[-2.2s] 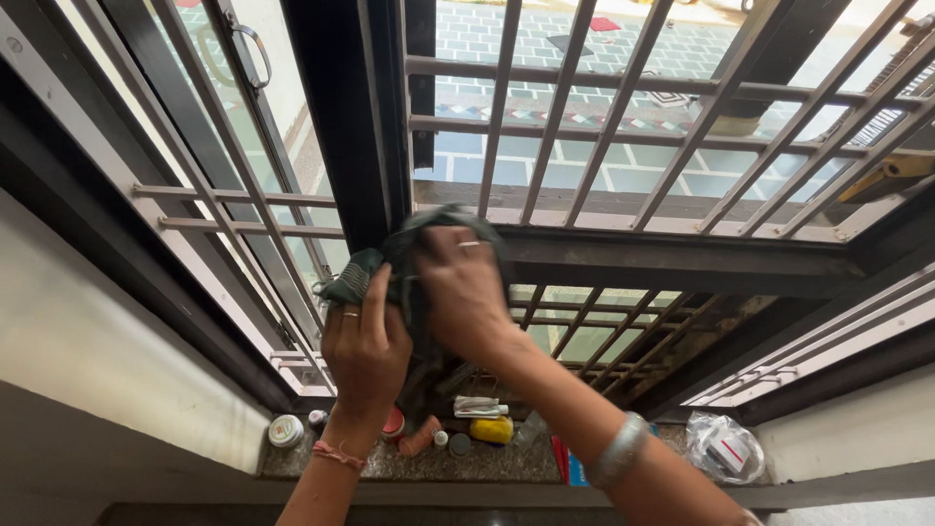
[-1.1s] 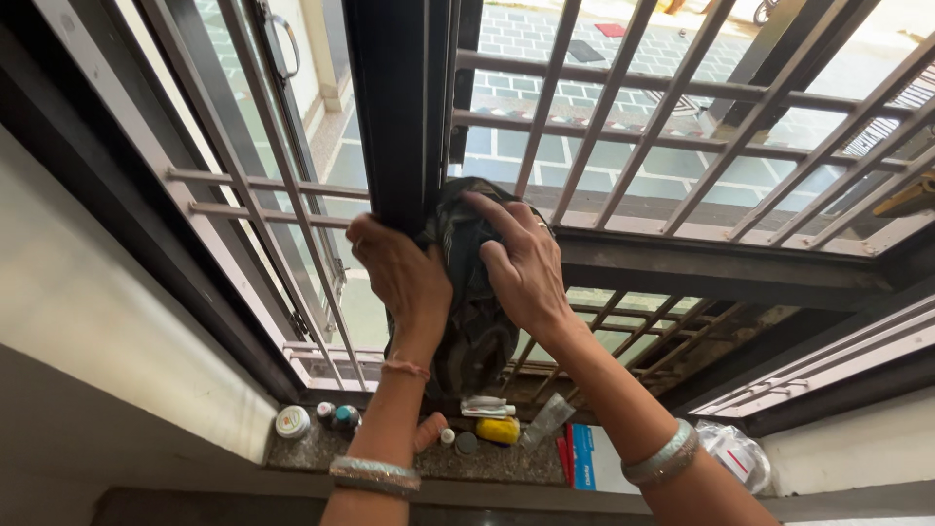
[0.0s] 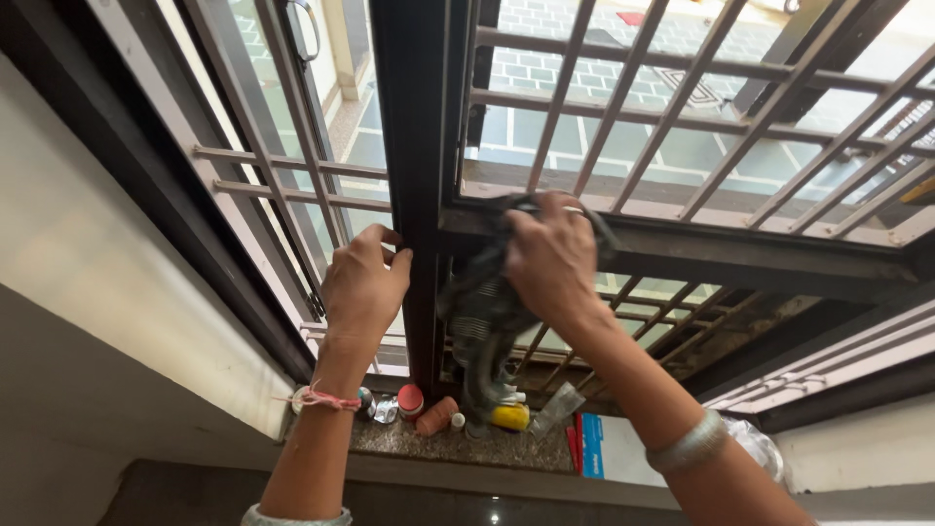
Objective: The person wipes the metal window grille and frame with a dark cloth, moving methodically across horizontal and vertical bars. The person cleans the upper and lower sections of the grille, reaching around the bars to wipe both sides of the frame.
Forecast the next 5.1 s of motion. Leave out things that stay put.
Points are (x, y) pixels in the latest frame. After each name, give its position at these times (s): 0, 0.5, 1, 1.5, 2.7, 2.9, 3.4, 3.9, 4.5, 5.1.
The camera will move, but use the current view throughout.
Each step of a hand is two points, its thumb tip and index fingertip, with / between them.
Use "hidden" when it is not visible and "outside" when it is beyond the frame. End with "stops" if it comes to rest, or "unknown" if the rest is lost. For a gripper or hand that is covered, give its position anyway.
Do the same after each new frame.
dark green striped cloth: (489, 292) (477, 304) (486, 302) (549, 303) (735, 375) (662, 284) (755, 253) (784, 246) (834, 364) (853, 360)
left hand: (405, 250)/(394, 241) (412, 213)/(406, 211) (414, 209)/(417, 206) (425, 210)/(419, 208) (631, 238)/(622, 240) (659, 240)/(645, 244) (684, 255)/(672, 255) (750, 260)/(738, 255) (819, 295)/(800, 300) (843, 320)/(829, 309)
right hand: (520, 236)/(512, 219) (464, 244)/(475, 204) (500, 224)/(505, 188) (599, 230)/(595, 220) (773, 240)/(764, 220) (659, 278)/(653, 247) (705, 289)/(698, 253) (750, 292)/(735, 260) outside/(922, 289) (924, 306)/(920, 266)

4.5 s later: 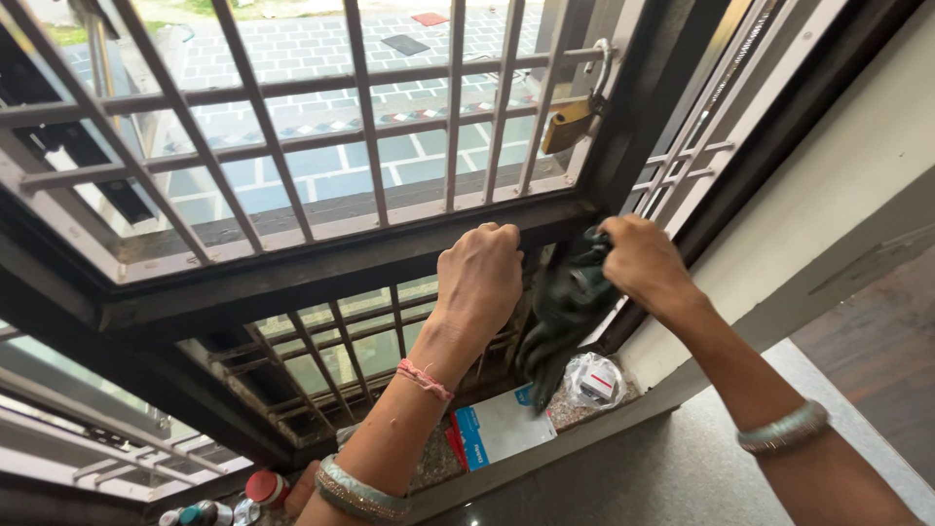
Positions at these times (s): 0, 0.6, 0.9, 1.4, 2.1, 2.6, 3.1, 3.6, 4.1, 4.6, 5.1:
dark green striped cloth: (567, 300) (575, 293) (546, 305) (600, 254) (889, 4) outside outside outside outside outside outside
left hand: (514, 252)/(504, 261) (545, 265)/(534, 259) (549, 284)/(535, 269) (578, 251)/(581, 230) (631, 185)/(641, 177) outside outside outside outside outside outside
right hand: (617, 237)/(602, 216) (605, 230)/(591, 199) (576, 238)/(576, 219) (634, 218)/(626, 174) outside outside outside outside outside outside outside

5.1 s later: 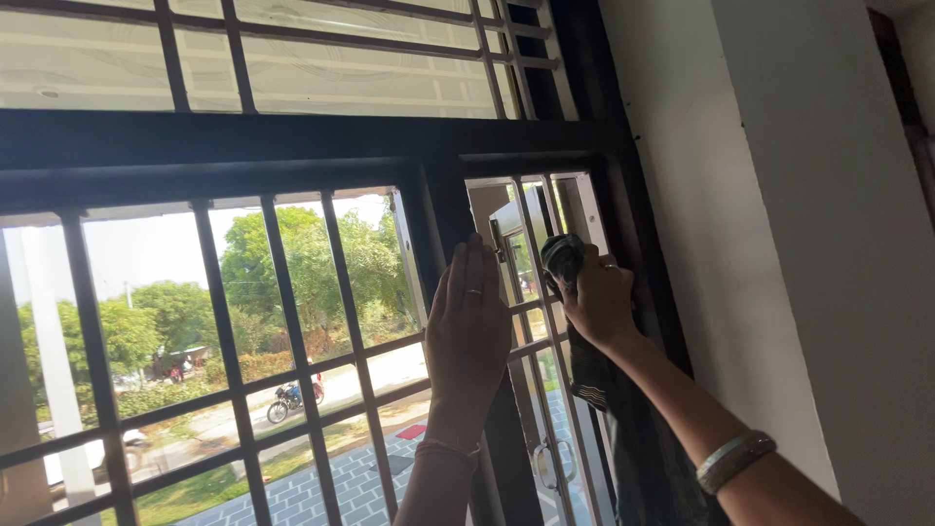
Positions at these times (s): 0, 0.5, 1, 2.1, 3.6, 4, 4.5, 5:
dark green striped cloth: (614, 387) (557, 390) (580, 399) (553, 391) (618, 435) (631, 486) (666, 413) (631, 502)
left hand: (489, 294)/(484, 257) (477, 298)/(478, 249) (474, 296)/(478, 252) (467, 294)/(471, 256) (475, 323)/(484, 283) (541, 388)/(524, 336) (543, 395)/(536, 346) (546, 400)/(539, 340)
right hand: (556, 279)/(577, 254) (533, 291)/(544, 258) (520, 323)/(497, 290) (552, 335)/(538, 328) (569, 297)/(577, 260) (605, 403)/(594, 348) (589, 311)/(582, 286) (629, 431)/(607, 406)

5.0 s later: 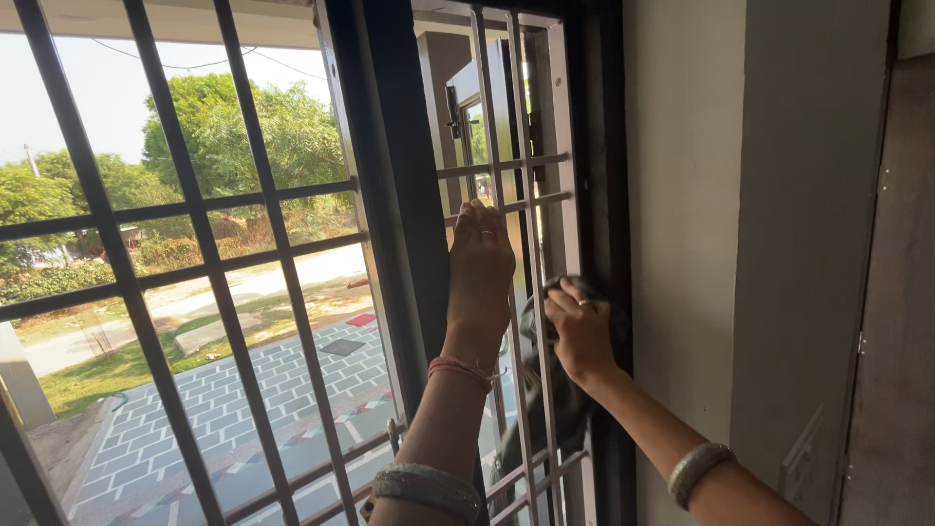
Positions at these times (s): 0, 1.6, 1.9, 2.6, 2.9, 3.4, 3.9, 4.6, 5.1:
dark green striped cloth: (555, 373) (591, 413) (586, 440) outside (559, 478) (557, 497) (605, 483) outside (576, 504)
left hand: (485, 271)/(485, 207) (536, 452)/(528, 414) (534, 467)/(521, 413) (510, 426)/(501, 371) (504, 440)/(504, 393) (498, 463)/(501, 430) (491, 457)/(498, 440) (497, 449)/(502, 438) (500, 450)/(502, 452)
right hand: (565, 310)/(548, 285) (533, 352)/(555, 327) unknown

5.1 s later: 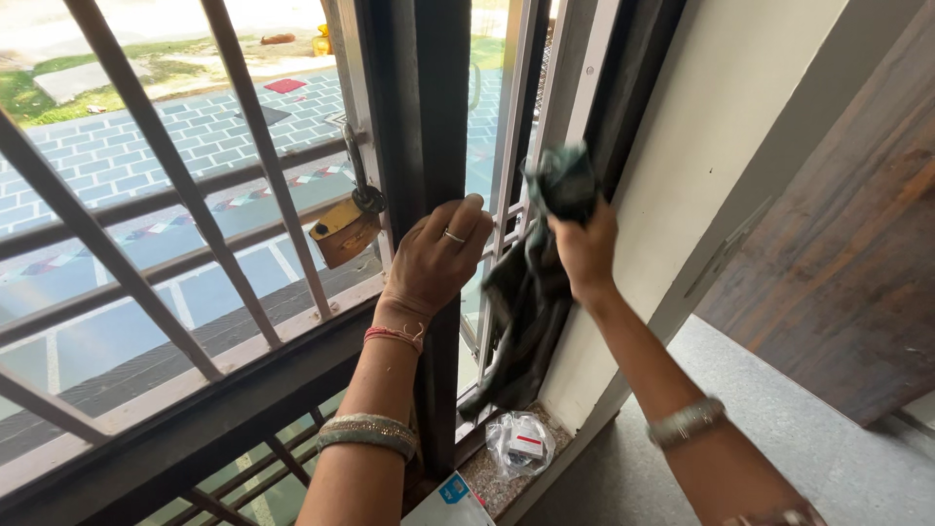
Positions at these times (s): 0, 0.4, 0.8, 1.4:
dark green striped cloth: (533, 278) (538, 326) (521, 335) (496, 413)
right hand: (549, 233)/(546, 206) (554, 284)/(543, 260) (529, 284)/(530, 235) (509, 359)/(510, 335)

